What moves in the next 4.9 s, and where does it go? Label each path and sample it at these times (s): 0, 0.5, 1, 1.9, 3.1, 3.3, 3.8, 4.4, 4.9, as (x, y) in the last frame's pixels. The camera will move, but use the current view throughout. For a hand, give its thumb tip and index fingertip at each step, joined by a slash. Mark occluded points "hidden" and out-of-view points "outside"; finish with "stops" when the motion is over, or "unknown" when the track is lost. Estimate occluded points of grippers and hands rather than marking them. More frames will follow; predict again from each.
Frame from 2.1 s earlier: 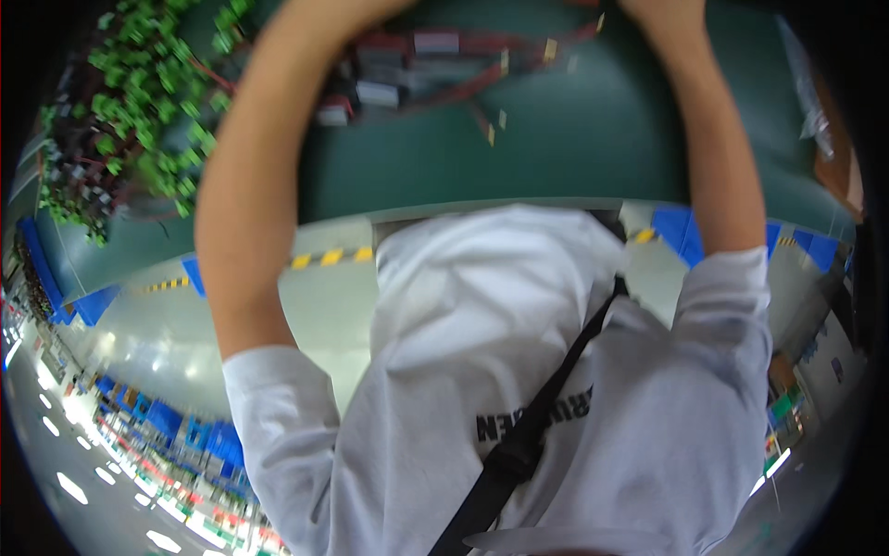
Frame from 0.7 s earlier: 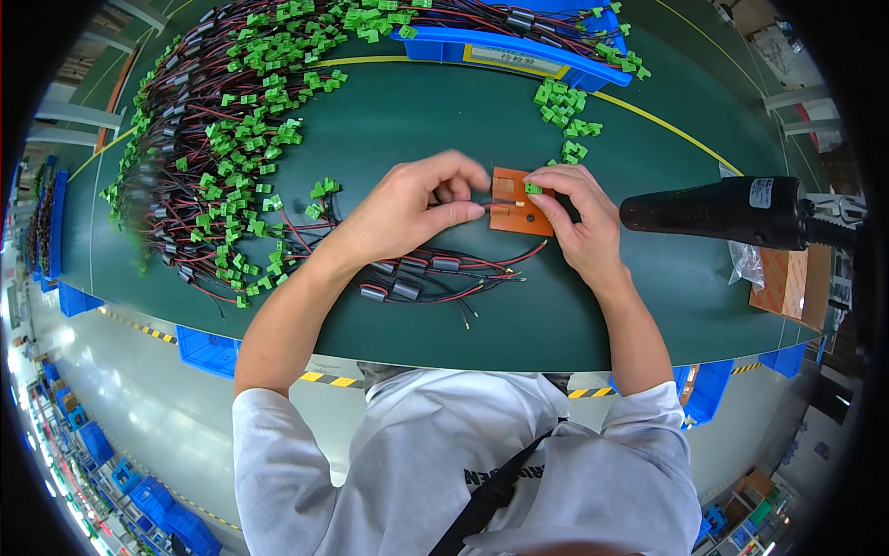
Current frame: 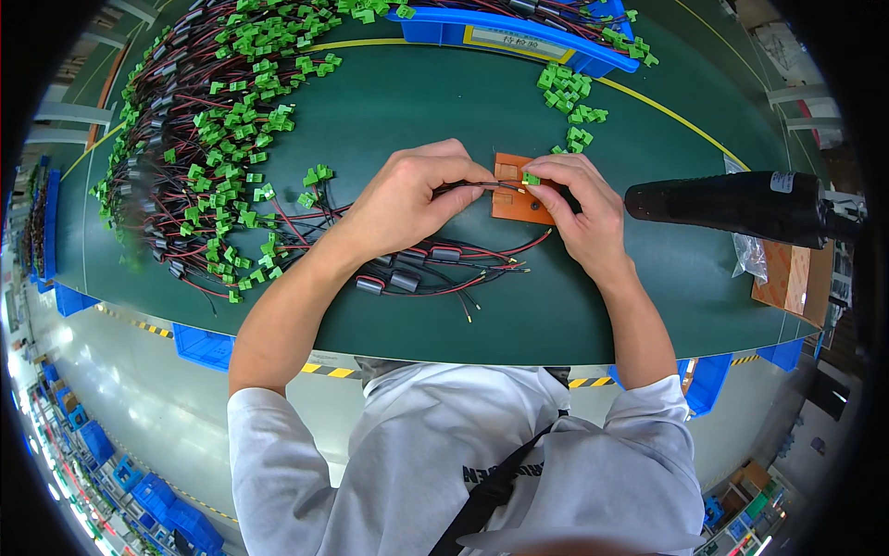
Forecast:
black electric screwdriver: (726, 204) (726, 204) (726, 204) (726, 204) (726, 204) (708, 186) (649, 165) (626, 157) (631, 158)
small green connector: (531, 179) (532, 177) (529, 180) (525, 181) (507, 195) stops
right hand: (533, 187)/(536, 169) (534, 186)/(537, 169) (532, 188)/(535, 170) (530, 190)/(530, 173) (718, 235)/(759, 230) (668, 164)/(698, 117) (598, 124)/(615, 97) (549, 118)/(568, 117) (579, 124)/(593, 95)

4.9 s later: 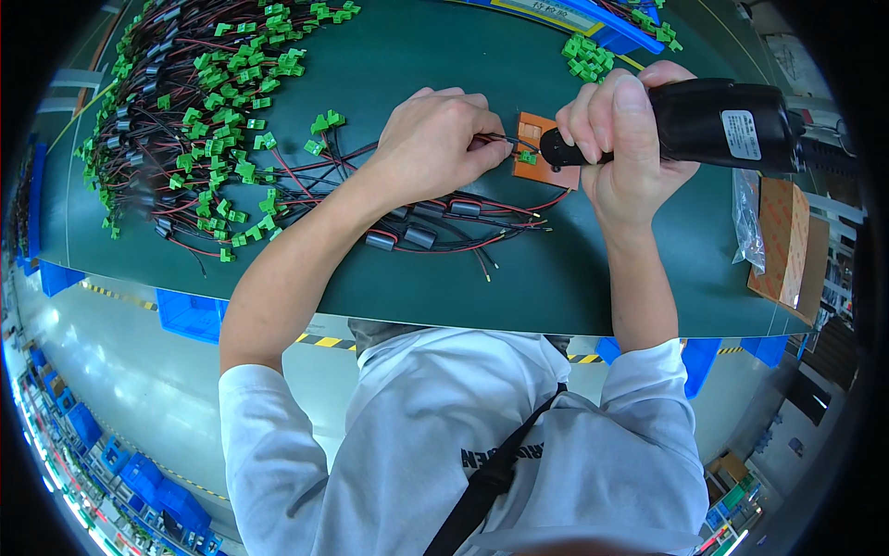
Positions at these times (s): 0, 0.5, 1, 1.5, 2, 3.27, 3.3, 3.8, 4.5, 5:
black electric screwdriver: (674, 128) (669, 106) (750, 176) stops
red and black wire with ferrite core: (432, 142) (431, 140) (389, 97) (386, 81) stops
red and black wire with ferrite core: (433, 207) (433, 207) (433, 207) (433, 207) (429, 203) (428, 154) stops
small green connector: (526, 157) (521, 155) (518, 108) (455, 12) stops
small green connector: hidden hidden (607, 127) (589, 107) (591, 101) (551, 125) (548, 123) (549, 128) (547, 133) (546, 135)
left hand: (503, 148)/(491, 138) (500, 150)/(488, 138) (423, 120)/(429, 105) (409, 173)/(437, 152) (431, 211)/(463, 194) (505, 141)/(498, 138) (506, 140)/(499, 137) (513, 153)/(501, 149) (507, 137)/(493, 142) (507, 140)/(494, 146)
right hand: (626, 88)/(641, 64) (585, 72)/(603, 70) (704, 106)/(722, 106) (590, 126)/(585, 108) (589, 118)/(589, 107) (553, 136)/(549, 114) (552, 136)/(549, 115) (550, 134)/(549, 112) (551, 140)/(549, 120) (550, 141)/(546, 122)

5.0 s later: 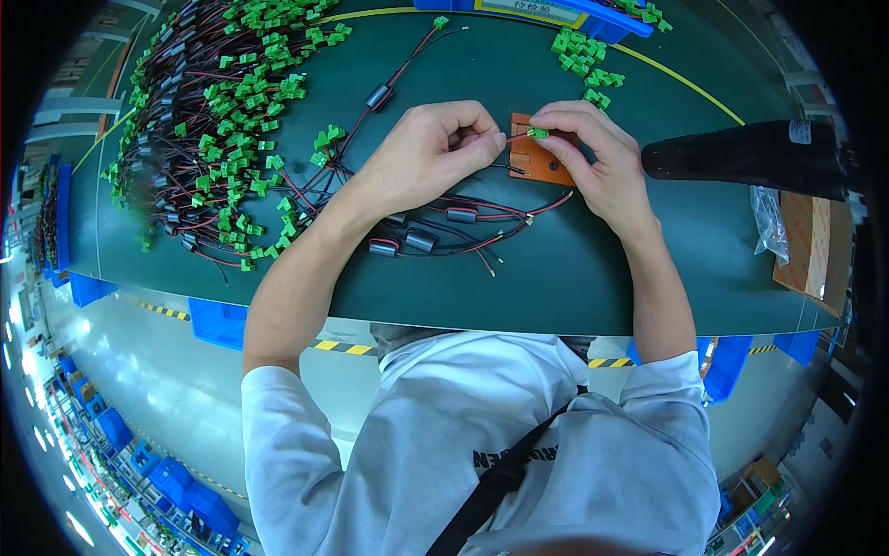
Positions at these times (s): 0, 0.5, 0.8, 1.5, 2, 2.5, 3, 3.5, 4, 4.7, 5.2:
black electric screwdriver: (743, 154) (743, 154) (743, 154) (743, 154) (743, 154) (712, 126) (687, 113) (646, 100) (638, 99) (634, 86) (702, 96)
red and black wire with ferrite core: (424, 163) (422, 160) (422, 162) (423, 162) (421, 166) (425, 163) (430, 164) (432, 165) (430, 165) (427, 162) (385, 133)
small green connector: (539, 133) (536, 138) (536, 136) (527, 149) (518, 157) (522, 156) (525, 157) (526, 156) (525, 157) (524, 158) (513, 134)
left hand: (500, 142)/(489, 149) (501, 142)/(491, 147) (502, 147)/(489, 151) (499, 152)/(490, 150) (495, 155)/(485, 149) (501, 155)/(488, 151) (500, 156)/(490, 151) (501, 156)/(491, 151) (501, 157)/(490, 151) (502, 157)/(489, 152) (433, 140)/(446, 118)
right hand: (545, 139)/(537, 120) (545, 143)/(534, 125) (544, 142)/(533, 123) (535, 152)/(525, 135) (528, 171)/(525, 150) (706, 90)/(719, 43) (645, 77)/(664, 28) (588, 63)/(604, 54) (552, 72)/(575, 60) (558, 54)/(571, 59) (682, 60)/(686, 35)

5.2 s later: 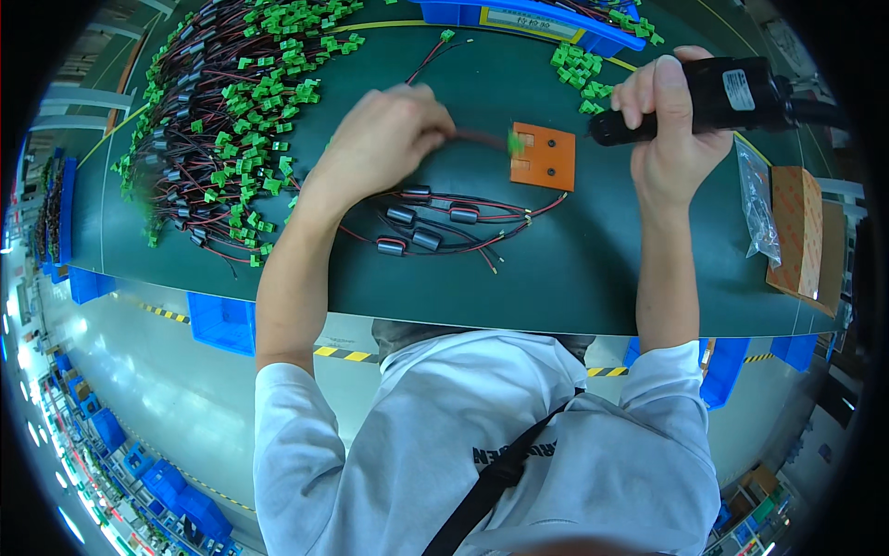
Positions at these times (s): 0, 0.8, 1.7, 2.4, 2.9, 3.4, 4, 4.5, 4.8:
black electric screwdriver: (686, 103) (699, 206) (699, 206) (699, 206) (699, 206) (699, 206) (705, 191) (644, 113) (635, 106)
red and black wire with ferrite core: (396, 139) hidden (397, 120) stops
red and black wire with ferrite core: (415, 193) (397, 169) (415, 171) (418, 174) (418, 176) (424, 177) (430, 179) stops
small green connector: (515, 143) (433, 42) stops
small green connector: (589, 107) (591, 117) (543, 147) (537, 154) (532, 158) (522, 162) stops
left hand: (441, 146)/(454, 126) (432, 171)/(450, 147) (501, 167)/(504, 159) (506, 162)/(505, 168) (506, 161)/(500, 163) stops
right hand: (669, 72)/(673, 48) (596, 125)/(595, 114) (546, 158)/(535, 133) (541, 163)/(533, 141) (542, 164)/(530, 144) (532, 169)/(527, 150) (740, 223)/(716, 97) (599, 74)/(606, 53) (586, 78)/(592, 62)

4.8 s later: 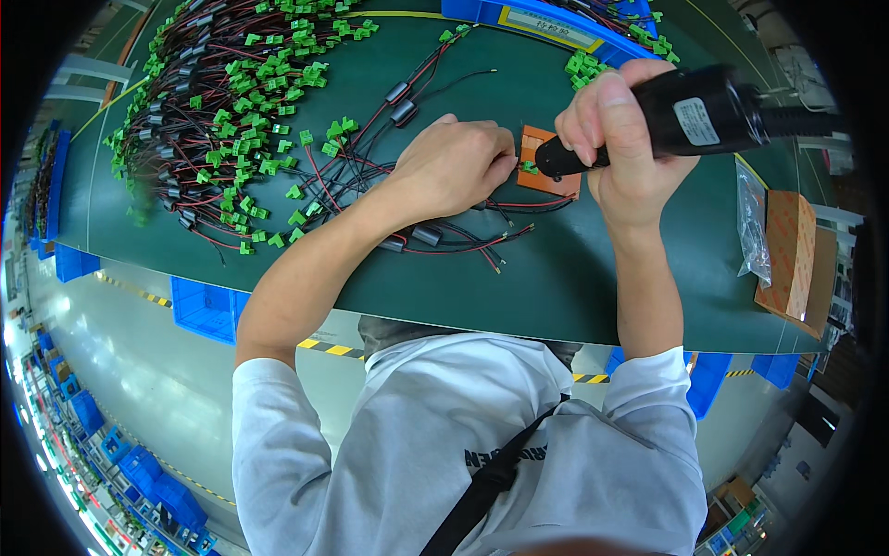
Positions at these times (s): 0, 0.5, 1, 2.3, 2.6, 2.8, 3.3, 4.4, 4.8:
black electric screwdriver: (653, 122) (646, 114) (657, 110) (714, 127) (733, 120) (711, 228) stops
red and black wire with ferrite core: (436, 174) (433, 174) (433, 170) (409, 161) (421, 128) (401, 131) stops
red and black wire with ferrite core: (471, 199) (471, 199) (471, 199) (471, 199) (471, 199) (471, 202) (452, 186) (421, 168) (435, 179)
small green connector: (531, 168) (525, 166) (525, 168) (520, 165) (507, 121) (495, 89) stops
small green connector: hidden hidden hidden (612, 121) (612, 121) (612, 121) (592, 114) (590, 161) (573, 137)
left hand: (509, 163)/(500, 158) (508, 163)/(496, 160) (506, 163)/(496, 160) (431, 171)/(441, 156) (487, 135)/(477, 121) (511, 210)/(517, 194) (519, 189)/(521, 181) (491, 137)/(483, 132) (524, 166)/(516, 172)
right hand: (611, 89)/(618, 74) (601, 86)/(601, 77) (619, 80)/(615, 67) (728, 76)/(722, 68) (784, 148)/(725, 64) (682, 87)/(658, 73) (585, 124)/(587, 108) (575, 174)/(567, 149) (564, 148)/(556, 112)

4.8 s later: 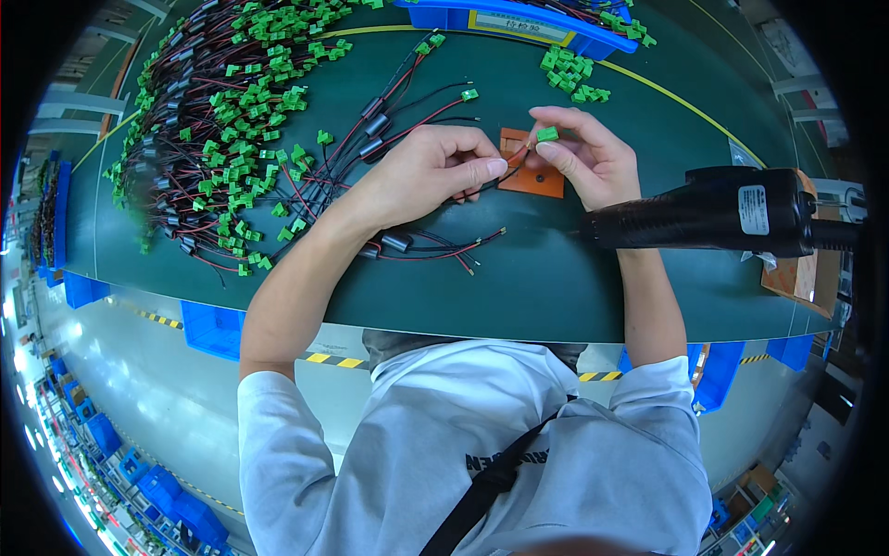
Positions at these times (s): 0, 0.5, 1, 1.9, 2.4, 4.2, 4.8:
small green connector: (547, 135) (530, 149) (534, 143) (530, 154) stops
right hand: (542, 146)/(531, 111) (533, 159)/(519, 132) (538, 151)/(523, 129) (537, 158)/(519, 141) (536, 158)/(511, 138) stops

